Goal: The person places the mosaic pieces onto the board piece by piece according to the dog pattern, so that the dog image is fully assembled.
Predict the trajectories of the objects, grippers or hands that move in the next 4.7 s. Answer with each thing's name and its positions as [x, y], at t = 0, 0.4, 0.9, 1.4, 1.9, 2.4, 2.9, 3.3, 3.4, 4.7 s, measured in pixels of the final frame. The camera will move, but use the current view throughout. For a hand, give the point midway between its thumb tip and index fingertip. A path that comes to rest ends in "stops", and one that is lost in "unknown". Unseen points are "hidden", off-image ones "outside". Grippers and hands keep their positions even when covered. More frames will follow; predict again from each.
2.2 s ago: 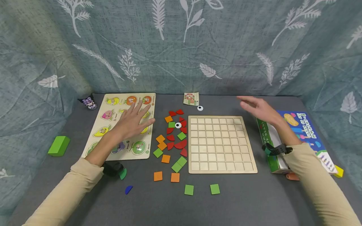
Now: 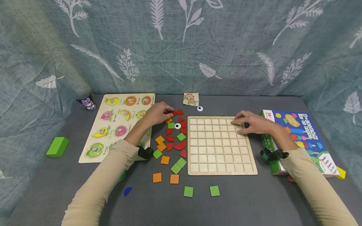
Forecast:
red quarter-circle tile: [173, 114] [173, 114] [178, 112] hidden hidden hidden [202, 122] stops
orange square tile: [169, 121] [169, 121] [169, 121] [169, 121] [169, 121] [169, 121] [169, 121] [168, 120] [168, 120] [208, 119]
left hand: [167, 114] [167, 115] [175, 112] [194, 119] [198, 120] [196, 122] [159, 118] [163, 120] [163, 121] [202, 121]

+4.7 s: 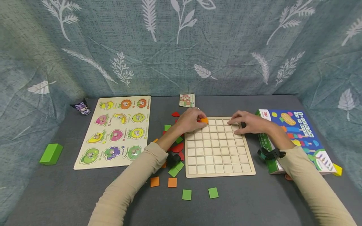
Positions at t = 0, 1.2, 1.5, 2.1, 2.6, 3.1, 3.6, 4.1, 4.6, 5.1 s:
red quarter-circle tile: [175, 114] [175, 114] [176, 114] [181, 112] [213, 117] [214, 114] [213, 116] [214, 122] stops
left hand: [199, 122] [169, 114] [170, 115] [176, 113] [207, 119] [206, 114] [206, 115] [207, 121] [206, 124] [189, 110]

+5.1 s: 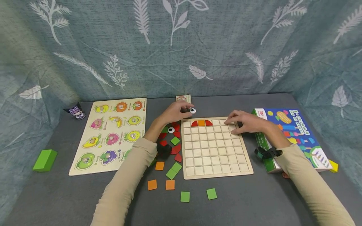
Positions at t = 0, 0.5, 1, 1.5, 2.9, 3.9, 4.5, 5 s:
red quarter-circle tile: [163, 136] [163, 136] [163, 136] [163, 136] [165, 132] [188, 126] [189, 128] [188, 129]
left hand: [185, 111] [187, 111] [187, 113] [182, 112] [161, 134] [182, 125] [182, 128] [185, 139]

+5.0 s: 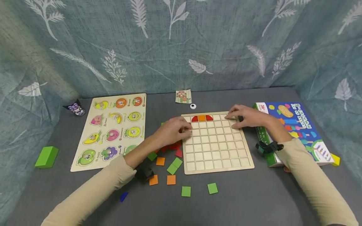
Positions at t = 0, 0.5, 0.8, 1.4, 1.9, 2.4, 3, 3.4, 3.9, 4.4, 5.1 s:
green square tile: [213, 188] [213, 188] [212, 189] [211, 191] [188, 137] [188, 133] stops
red quarter-circle tile: [164, 149] [164, 149] [164, 149] [164, 149] [164, 149] [164, 149] [164, 149] [164, 149] [164, 149] [167, 146] [190, 140]
left hand: [185, 135] [205, 188] [205, 189] [203, 189] [181, 137] [182, 133] [182, 135] [170, 142] [161, 150] [164, 147] [183, 143]

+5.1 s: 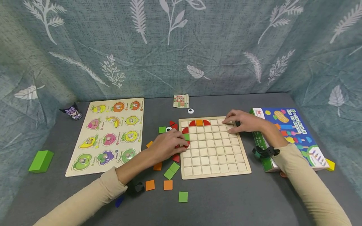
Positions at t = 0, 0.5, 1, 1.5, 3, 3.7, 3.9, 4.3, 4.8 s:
round white eye piece: [191, 111] [191, 111] [191, 111] [191, 111] [190, 130] [192, 128] [194, 126] [193, 129] [193, 130]
left hand: [180, 148] [180, 147] [178, 143] [180, 113] [186, 130] [186, 128] [187, 125] [187, 127] [185, 129]

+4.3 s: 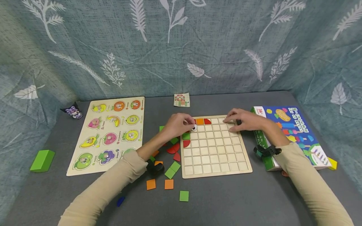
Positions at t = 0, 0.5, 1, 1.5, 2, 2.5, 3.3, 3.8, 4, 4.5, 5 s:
round white eye piece: [169, 128] [169, 128] [169, 128] [169, 128] [169, 128] [169, 129] [183, 120] [208, 121] [207, 119] [209, 123] [209, 128]
left hand: [187, 126] [185, 128] [153, 141] [153, 140] [167, 123] [167, 123] [179, 122] [204, 123] [202, 120] [203, 122] [204, 127]

